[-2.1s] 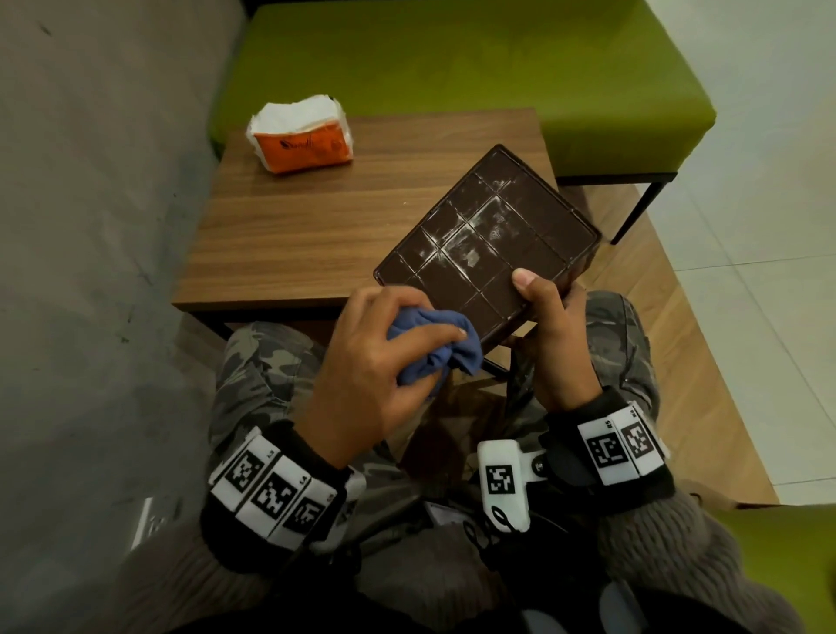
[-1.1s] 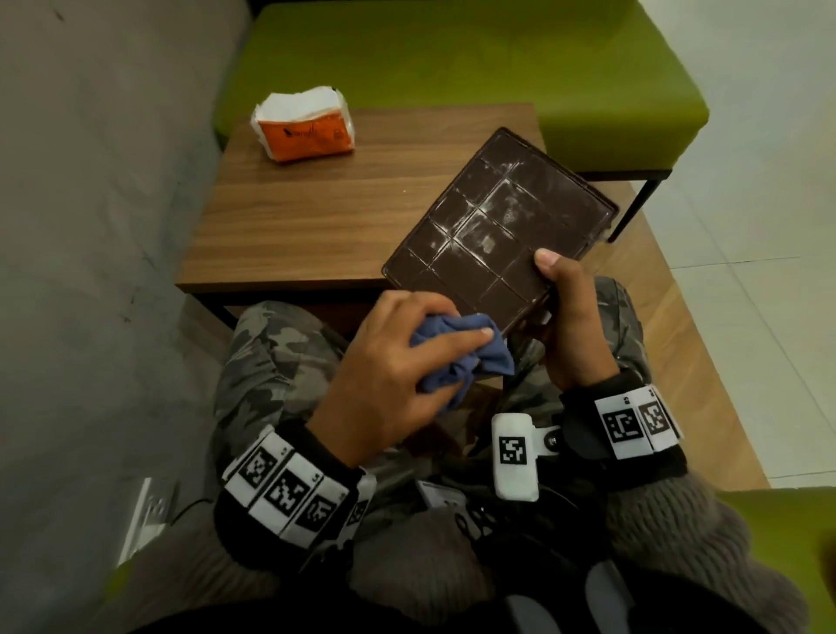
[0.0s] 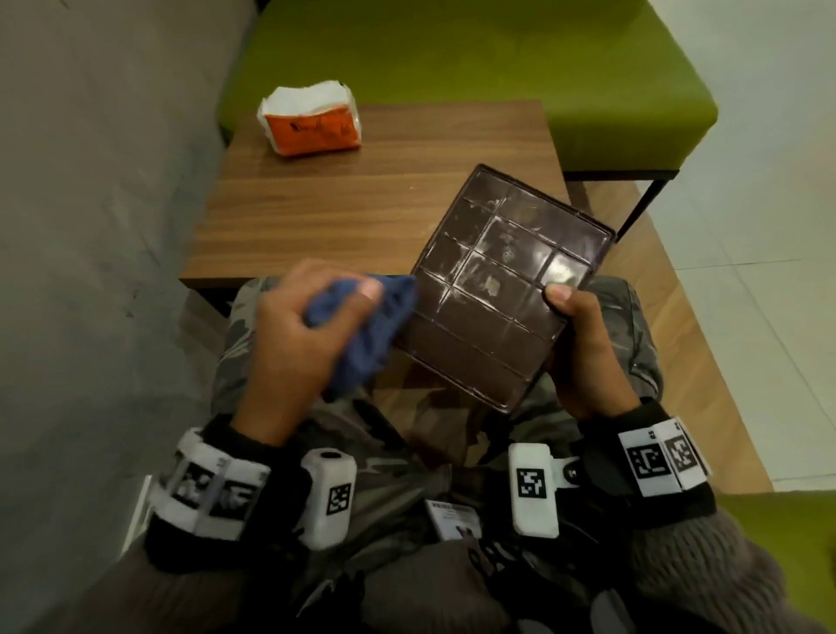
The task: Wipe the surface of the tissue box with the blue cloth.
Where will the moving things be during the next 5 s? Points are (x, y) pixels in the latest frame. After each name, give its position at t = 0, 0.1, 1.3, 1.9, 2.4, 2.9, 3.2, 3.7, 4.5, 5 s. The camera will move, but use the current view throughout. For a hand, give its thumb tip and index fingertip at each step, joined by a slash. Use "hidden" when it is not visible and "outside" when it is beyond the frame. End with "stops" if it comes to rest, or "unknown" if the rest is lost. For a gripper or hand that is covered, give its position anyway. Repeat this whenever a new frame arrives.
brown plastic tissue box: (503, 288) (496, 293) (472, 259) (471, 264) (474, 258) (461, 261) (479, 247) (485, 246) (487, 246) (479, 253)
flat brown tissue box base lid: (500, 284) (496, 289) (469, 257) (468, 262) (470, 256) (457, 247) (460, 247) (460, 252) (464, 269) (473, 253)
blue cloth: (363, 327) (341, 328) (371, 275) (420, 291) (439, 305) (448, 289) (439, 288) (445, 292) (426, 271) (333, 301)
left hand: (383, 291)/(382, 293) (358, 269)/(368, 293) (414, 278)/(350, 200) (421, 308)/(409, 274) (445, 320)/(434, 292) (454, 306)/(445, 281) (461, 295)/(435, 286) (456, 311)/(437, 299) (436, 281)/(421, 271) (329, 202)/(321, 275)
right hand: (549, 286)/(507, 277) (551, 286)/(505, 274) (506, 290)/(513, 282) (507, 301)/(523, 282) (515, 288)/(529, 275) (498, 309)/(526, 275) (498, 306)/(545, 254) (497, 305)/(554, 246) (483, 313)/(563, 238) (523, 300)/(552, 254)

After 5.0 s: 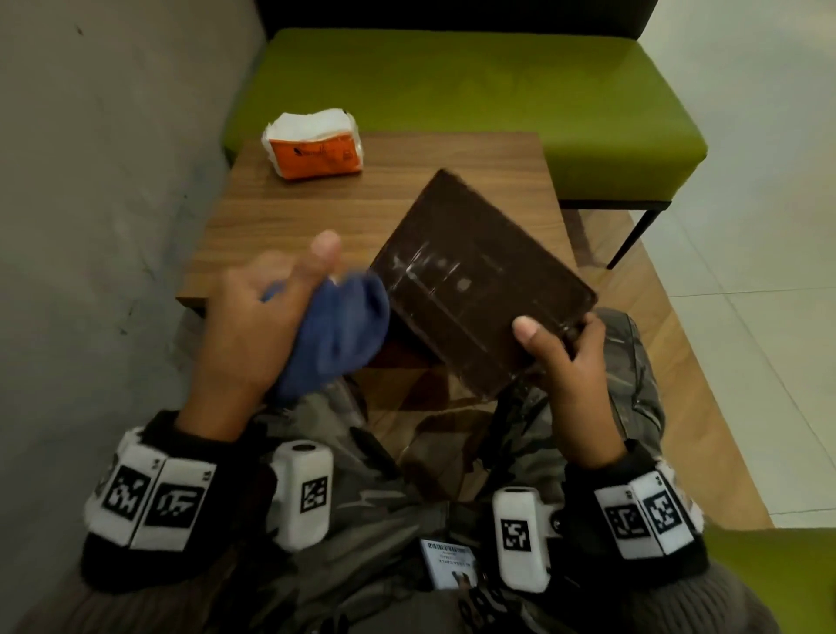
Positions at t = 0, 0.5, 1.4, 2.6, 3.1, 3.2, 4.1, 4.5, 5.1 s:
brown plastic tissue box: (479, 284) (461, 362) (486, 303) (491, 297) (491, 305) (487, 302) (499, 293) (495, 300) (480, 307)
flat brown tissue box base lid: (473, 284) (460, 361) (481, 299) (479, 290) (478, 299) (475, 298) (486, 287) (482, 294) (458, 305)
blue cloth: (333, 331) (315, 427) (315, 324) (431, 320) (421, 354) (397, 330) (434, 380) (435, 381) (393, 306)
left hand: (333, 235)/(322, 303) (373, 339)/(391, 300) (309, 249)/(317, 261) (446, 361)/(457, 311) (435, 385)/(447, 351) (414, 351)/(420, 322) (448, 412)/(460, 375) (448, 412)/(460, 377) (411, 330)/(417, 296)
right hand: (522, 333)/(551, 286) (530, 319)/(505, 298) (517, 320)/(528, 299) (514, 306)/(530, 299) (515, 319)/(535, 301) (513, 316)/(536, 296) (522, 301)/(545, 292) (517, 311)/(538, 301) (490, 326)/(526, 294)

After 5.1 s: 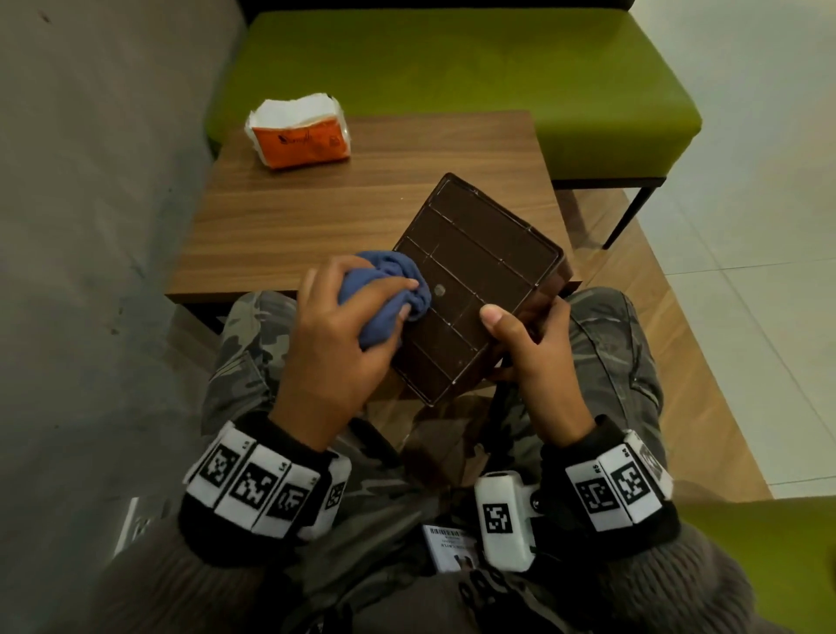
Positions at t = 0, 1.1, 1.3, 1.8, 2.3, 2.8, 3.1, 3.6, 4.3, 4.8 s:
brown plastic tissue box: (473, 290) (472, 290) (471, 273) (463, 294) (463, 277) (466, 284) (473, 279) (492, 293) (443, 318) (518, 248)
flat brown tissue box base lid: (451, 289) (454, 286) (451, 274) (442, 293) (446, 267) (448, 272) (449, 263) (403, 222) (423, 317) (508, 239)
blue cloth: (384, 293) (421, 326) (447, 342) (367, 291) (421, 319) (414, 321) (426, 321) (433, 283) (382, 245) (469, 312)
left hand: (403, 317)/(408, 282) (440, 350)/(444, 323) (466, 380)/(476, 338) (387, 283)/(385, 260) (445, 320)/(440, 298) (438, 335)/(442, 305) (453, 331)/(457, 302) (454, 308)/(461, 275) (403, 240)/(396, 200) (468, 353)/(474, 299)
right hand: (483, 308)/(519, 275) (482, 303)/(514, 279) (487, 301)/(511, 280) (471, 318)/(512, 274) (457, 342)/(519, 262) (462, 331)/(512, 264) (464, 333)/(507, 269) (438, 343)/(482, 272) (462, 344)/(500, 280) (519, 279)/(507, 293)

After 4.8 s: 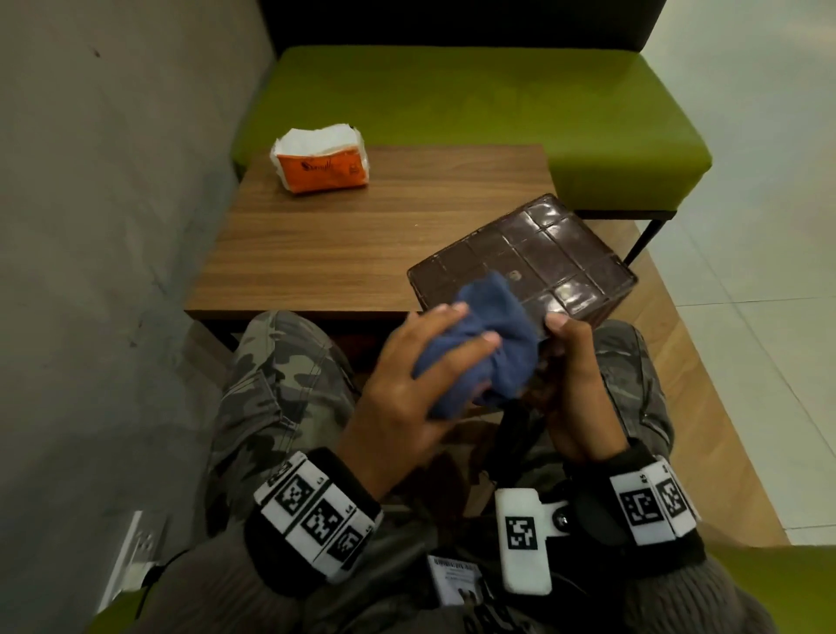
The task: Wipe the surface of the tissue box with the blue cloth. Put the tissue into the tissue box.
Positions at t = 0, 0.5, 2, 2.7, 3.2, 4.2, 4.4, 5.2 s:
brown plastic tissue box: (529, 281) (460, 328) (505, 252) (444, 186) stops
flat brown tissue box base lid: (520, 272) (440, 334) (506, 227) (444, 179) stops
blue cloth: (481, 344) (392, 232) (336, 277) (331, 220) (255, 138) (286, 135) (267, 176) (244, 186)
left hand: (479, 383)/(486, 332) (398, 178)/(400, 176) (343, 282)/(329, 275) (348, 264)/(341, 208) (261, 162)/(251, 174) (169, 173)/(193, 176) (224, 155)/(228, 154) (209, 164)/(217, 157)
right hand: (530, 313)/(517, 323) (476, 369)/(522, 284) (511, 234)/(517, 271) (379, 246)/(384, 248) (345, 123)/(372, 135) (376, 63)/(405, 83) (331, 137)/(349, 129) (337, 187)/(342, 191)

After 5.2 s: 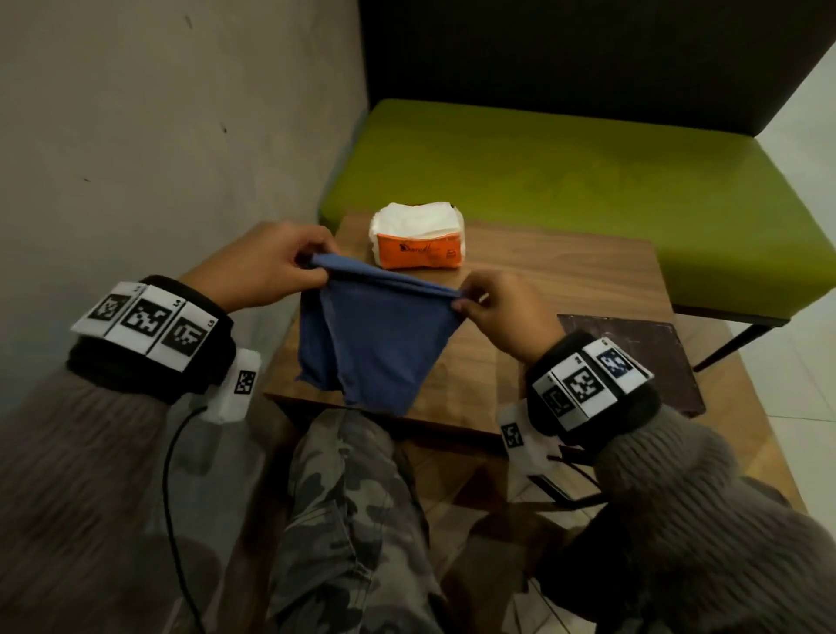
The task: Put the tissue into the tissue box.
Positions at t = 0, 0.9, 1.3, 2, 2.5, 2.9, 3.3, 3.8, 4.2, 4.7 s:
brown plastic tissue box: (640, 359) (640, 359) (607, 362) (570, 388) (575, 411) (574, 388) (578, 378) (586, 359) (583, 338) (612, 337)
flat brown tissue box base lid: (640, 353) (640, 353) (612, 351) (589, 378) (588, 360) (577, 264) (549, 291) stops
blue cloth: (376, 329) (398, 343) stops
stack of white tissues: (417, 220) (417, 220) (417, 220) (417, 220) (417, 220) (417, 220) (417, 220) (417, 220) (436, 217) (437, 221)
left hand: (329, 276)/(339, 270) (367, 321)/(365, 288) (546, 422)/(540, 310) (524, 427)/(537, 330) (540, 419)/(543, 311) (497, 244)/(492, 242) (494, 281)/(489, 289) (481, 248)/(483, 249) (438, 232)/(428, 223) (441, 233)/(432, 222)
right hand: (453, 304)/(457, 306) (454, 320)/(458, 283) (620, 431)/(614, 299) (581, 430)/(569, 326) (585, 395)/(568, 324) (623, 379)/(664, 332) (630, 390)/(620, 379) (632, 376)/(619, 364) (625, 353)/(612, 359) (627, 357)/(613, 365)

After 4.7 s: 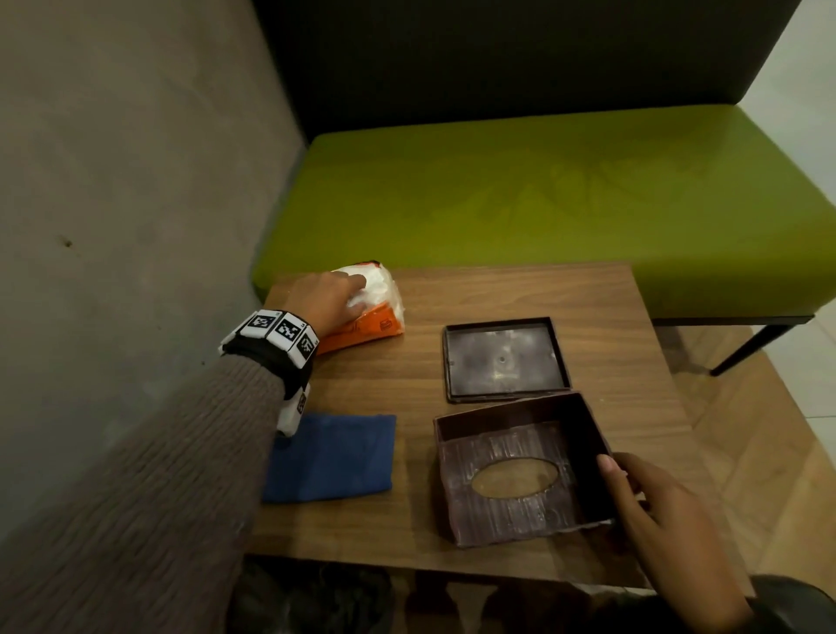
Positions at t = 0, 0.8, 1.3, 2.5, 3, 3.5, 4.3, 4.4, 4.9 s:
stack of white tissues: (364, 286) (332, 249) (422, 496) (511, 607) (507, 567) (499, 586) (517, 478) stops
left hand: (368, 302)/(359, 289) (322, 273)/(312, 252) (373, 439)/(407, 430) (456, 560)/(451, 510) (462, 603)/(430, 504) (467, 601)/(449, 513) (470, 464)/(486, 427) (473, 468)/(478, 428) (317, 336)/(315, 318)
right hand: (599, 462)/(584, 473) (595, 463)/(584, 452) (517, 530)/(482, 492) (529, 566)/(579, 490) (546, 548)/(612, 486) (565, 544)/(578, 478) (580, 477)/(592, 438) (581, 480)/(596, 431) (483, 579)/(489, 482)

